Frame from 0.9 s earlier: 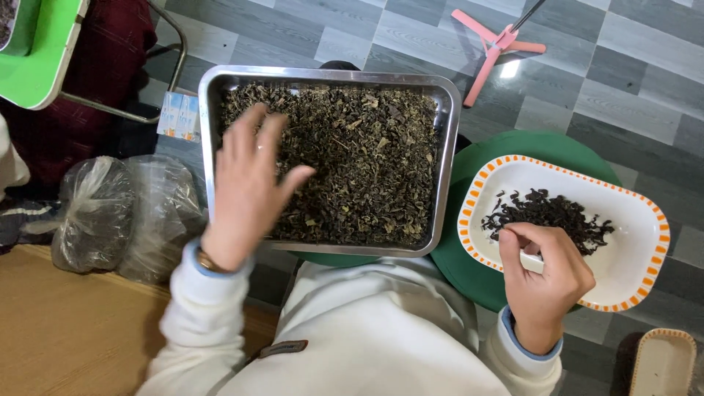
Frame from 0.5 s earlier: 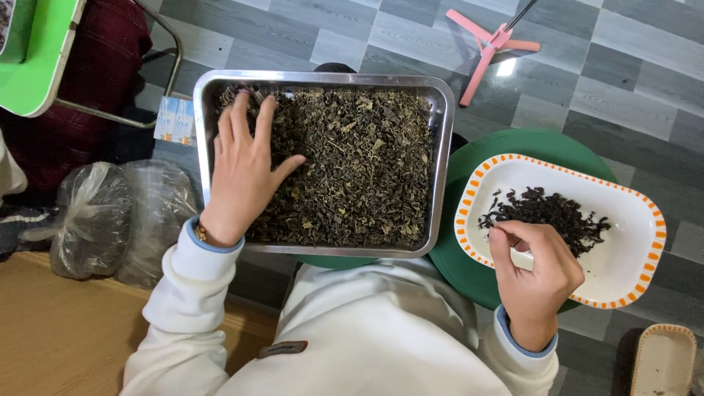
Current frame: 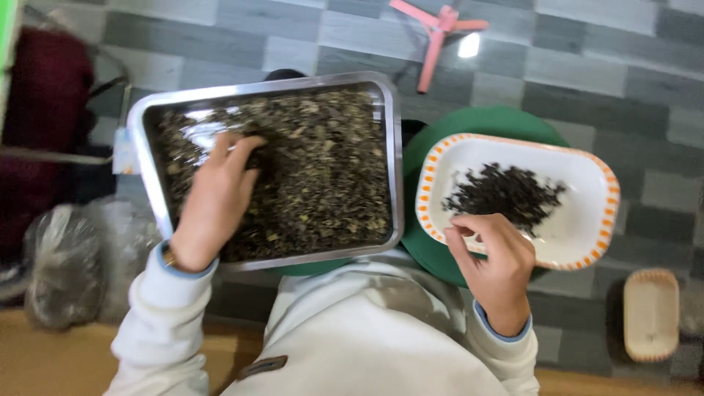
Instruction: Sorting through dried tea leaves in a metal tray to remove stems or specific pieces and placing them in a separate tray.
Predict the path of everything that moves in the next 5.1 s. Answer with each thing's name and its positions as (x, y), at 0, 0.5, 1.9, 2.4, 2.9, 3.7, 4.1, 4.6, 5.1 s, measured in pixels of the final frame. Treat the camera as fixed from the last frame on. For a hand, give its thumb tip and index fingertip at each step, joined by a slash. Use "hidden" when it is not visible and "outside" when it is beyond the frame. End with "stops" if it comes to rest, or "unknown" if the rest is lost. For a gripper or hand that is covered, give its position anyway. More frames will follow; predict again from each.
white dish with orange-striped rim: (517, 201) (517, 201) hidden hidden (513, 208) (519, 213) (524, 225) stops
left hand: (256, 174)/(265, 142) (262, 159)/(283, 141) (278, 198)/(291, 186) (279, 200)/(303, 198) (403, 308)/(393, 311) (418, 276)/(408, 227) (430, 298)/(421, 239) (395, 324)/(421, 275) (293, 233)/(287, 215)
right hand: (450, 221)/(453, 224) (593, 243)/(594, 254) unknown

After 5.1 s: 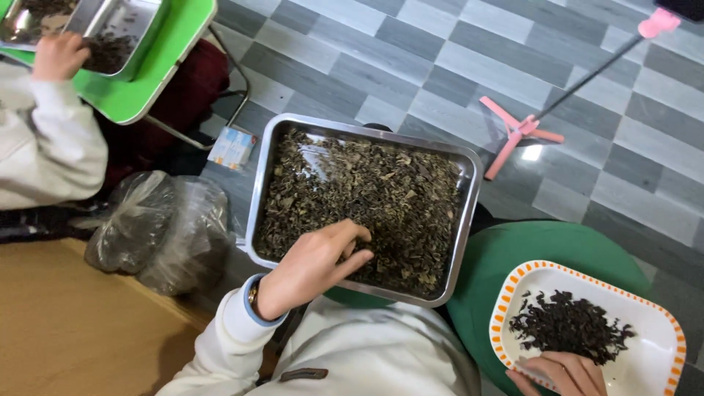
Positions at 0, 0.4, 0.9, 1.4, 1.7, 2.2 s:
left hand: (369, 256)/(368, 239) (361, 241)/(357, 224) (344, 164)/(373, 149) (362, 163)/(380, 152) (377, 167)/(381, 159) (382, 174)/(383, 157)
right hand: (509, 369)/(526, 363) (507, 351)/(520, 345) (504, 339)/(518, 336) (472, 332)/(485, 332) (441, 323)/(454, 317) (409, 306)/(422, 304)

